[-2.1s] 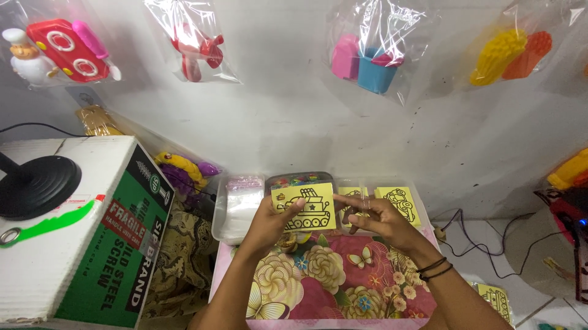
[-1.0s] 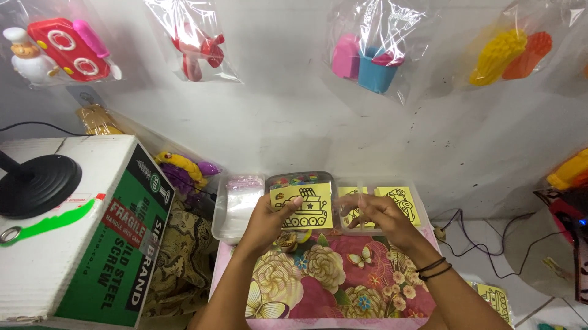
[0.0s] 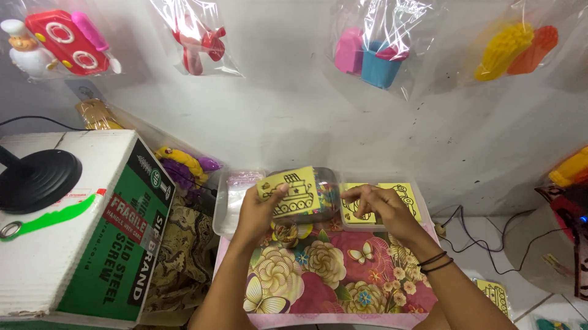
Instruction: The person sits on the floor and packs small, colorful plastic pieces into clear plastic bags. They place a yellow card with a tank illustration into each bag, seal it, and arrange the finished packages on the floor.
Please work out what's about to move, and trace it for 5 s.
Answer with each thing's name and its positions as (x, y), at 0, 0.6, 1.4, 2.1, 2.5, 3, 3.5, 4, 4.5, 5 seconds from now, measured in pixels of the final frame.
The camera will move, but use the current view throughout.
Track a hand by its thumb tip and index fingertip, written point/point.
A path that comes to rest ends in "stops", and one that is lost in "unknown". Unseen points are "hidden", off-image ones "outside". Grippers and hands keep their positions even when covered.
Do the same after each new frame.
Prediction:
yellow card with tank drawing: (288, 192) (275, 185) (277, 189) (274, 193) (273, 195) (274, 196) (267, 193) (268, 192) (269, 193) (283, 190)
clear plastic bag: (308, 192) (293, 178) (295, 182) (291, 186) (290, 188) (292, 190) (286, 189) (287, 188) (288, 189) (302, 187)
left hand: (285, 187)/(286, 185) (271, 180)/(271, 178) (271, 185)/(275, 180) (269, 191)/(274, 185) (271, 190)/(275, 186) (271, 192)/(276, 189) (265, 189)/(267, 186) (265, 188)/(269, 183) (267, 191)/(269, 185) (277, 185)/(280, 182)
right hand: (364, 189)/(357, 217) (321, 244)/(315, 233) (302, 238)/(299, 235) (307, 236)/(290, 230) (302, 239)/(298, 237) (296, 242)/(296, 238) (301, 220)/(305, 216) (339, 235)/(336, 235) (342, 244)/(337, 242) (331, 232)/(329, 228)

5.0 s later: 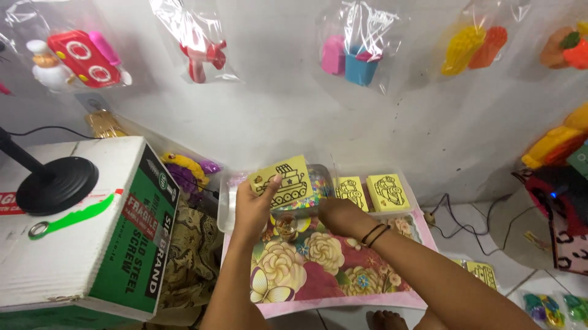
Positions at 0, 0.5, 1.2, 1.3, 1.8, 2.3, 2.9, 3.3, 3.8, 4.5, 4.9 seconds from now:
yellow card with tank drawing: (282, 182) (309, 179) (316, 189) (324, 191) (339, 195) (324, 202) (330, 205) (326, 200) (324, 197) stops
clear plastic bag: (300, 179) (332, 178) (346, 185) (354, 187) (364, 194) (348, 199) (352, 200) (349, 198) (346, 195) (340, 196) (340, 196)
left hand: (277, 177)/(279, 175) (305, 172)/(306, 170) (309, 178)/(313, 181) (317, 180)/(320, 185) (339, 196)/(339, 196) (325, 201)/(322, 197) (330, 203)/(328, 200) (326, 198)/(325, 196) (325, 197)/(323, 195) (316, 193)/(319, 195) (310, 204)/(310, 194)
right hand: (328, 221)/(326, 218) (357, 173)/(356, 171) (386, 171)/(380, 167) (382, 176)/(375, 174) (358, 196)/(349, 194) (352, 200)/(348, 195) (348, 206)/(343, 201) (349, 199)/(346, 199) (345, 201)/(338, 198) (337, 203)/(331, 205) (338, 206)/(334, 205)

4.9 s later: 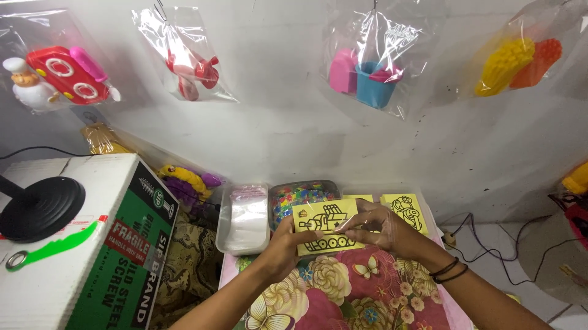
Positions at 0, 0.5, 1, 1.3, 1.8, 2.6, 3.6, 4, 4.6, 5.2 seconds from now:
yellow card with tank drawing: (327, 226) (328, 225) (325, 227) (324, 226) (323, 225) (315, 222) (288, 204) (294, 210) (312, 214) (330, 215)
clear plastic bag: (350, 226) (350, 225) (348, 227) (347, 225) (346, 225) (337, 216) (310, 193) (313, 201) (335, 207) (352, 208)
strip of small colorful pieces: hidden hidden hidden hidden hidden hidden hidden hidden (367, 194) (384, 197)
left hand: (316, 234)/(317, 220) (317, 235)/(315, 222) (313, 233)/(315, 221) (314, 233)/(316, 220) (313, 232)/(314, 219) (304, 229)/(304, 216) (281, 215)/(281, 203) (287, 219)/(288, 205) (305, 223)/(307, 209) (324, 224)/(325, 212)
right hand: (347, 239)/(342, 236) (346, 236)/(339, 232) (342, 237)/(338, 237) (342, 235)/(337, 231) (342, 233)/(334, 227) (344, 224)/(345, 202) (333, 221)/(327, 221) (336, 210)/(336, 203) (381, 193)/(375, 186) (402, 194)/(395, 187)

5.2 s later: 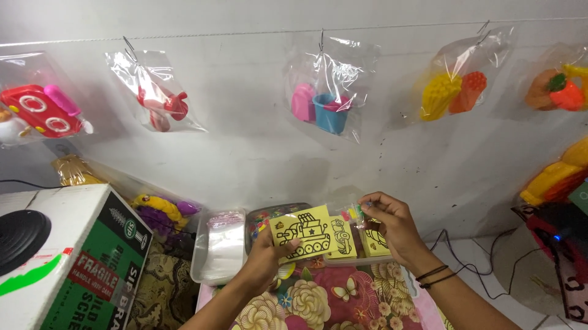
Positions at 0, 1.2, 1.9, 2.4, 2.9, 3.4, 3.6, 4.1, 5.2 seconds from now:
yellow card with tank drawing: (301, 234) (301, 248) (302, 248) (311, 246) (307, 250) (303, 250) (301, 249) (303, 252) (315, 252)
clear plastic bag: (322, 225) (322, 245) (321, 245) (329, 245) (328, 249) (325, 249) (323, 248) (325, 249) (336, 251)
strip of small colorful pieces: (350, 214) (306, 239) (305, 239) (310, 238) (309, 241) stops
left hand: (295, 243)/(297, 232) (292, 255)/(290, 239) (293, 254)/(295, 239) (302, 245)/(303, 239) (300, 250)/(302, 242) (295, 249)/(298, 240) (294, 249)/(296, 241) (295, 252)/(297, 243) (305, 248)/(309, 245)
right hand: (365, 210)/(359, 204) (314, 242)/(320, 237) (312, 242)/(330, 246) (325, 240)/(336, 236) (324, 245)/(328, 243) (319, 243)/(322, 245) (321, 242)/(323, 244) (322, 239)/(321, 243) (319, 242)/(326, 243)

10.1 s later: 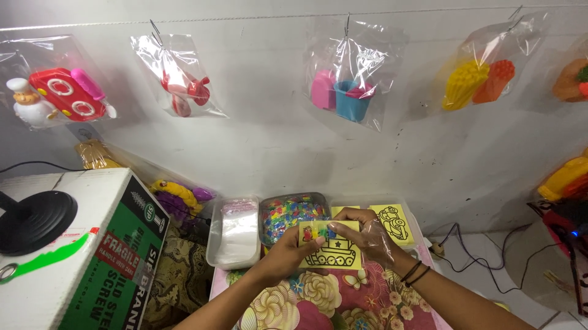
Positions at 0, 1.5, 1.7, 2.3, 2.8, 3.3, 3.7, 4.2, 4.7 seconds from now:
yellow card with tank drawing: (331, 245) (330, 245) (330, 245) (325, 238) (309, 217) (321, 221) (316, 230) (314, 226) (310, 226)
clear plastic bag: (351, 244) (351, 245) (351, 245) (346, 237) (325, 207) (325, 208) (312, 220) (309, 213) (307, 213)
strip of small colorful pieces: (318, 234) (317, 233) (317, 233) (313, 227) (294, 212) (309, 228) (309, 239) (307, 236) (305, 234)
left hand: (321, 239)/(327, 240) (320, 239)/(326, 240) (321, 239)/(327, 240) (315, 232)/(319, 234) (297, 216)/(305, 219) (302, 220)/(312, 220) (318, 240)/(315, 226) (316, 236)/(312, 226) (313, 234)/(311, 223)
right hand: (334, 227)/(332, 232) (336, 233)/(337, 233) (335, 234)/(337, 233) (340, 241)/(341, 218) (329, 251)/(327, 246) (339, 232)/(336, 235) (336, 231)/(340, 234) (340, 233)/(335, 228) (340, 237)/(332, 226)

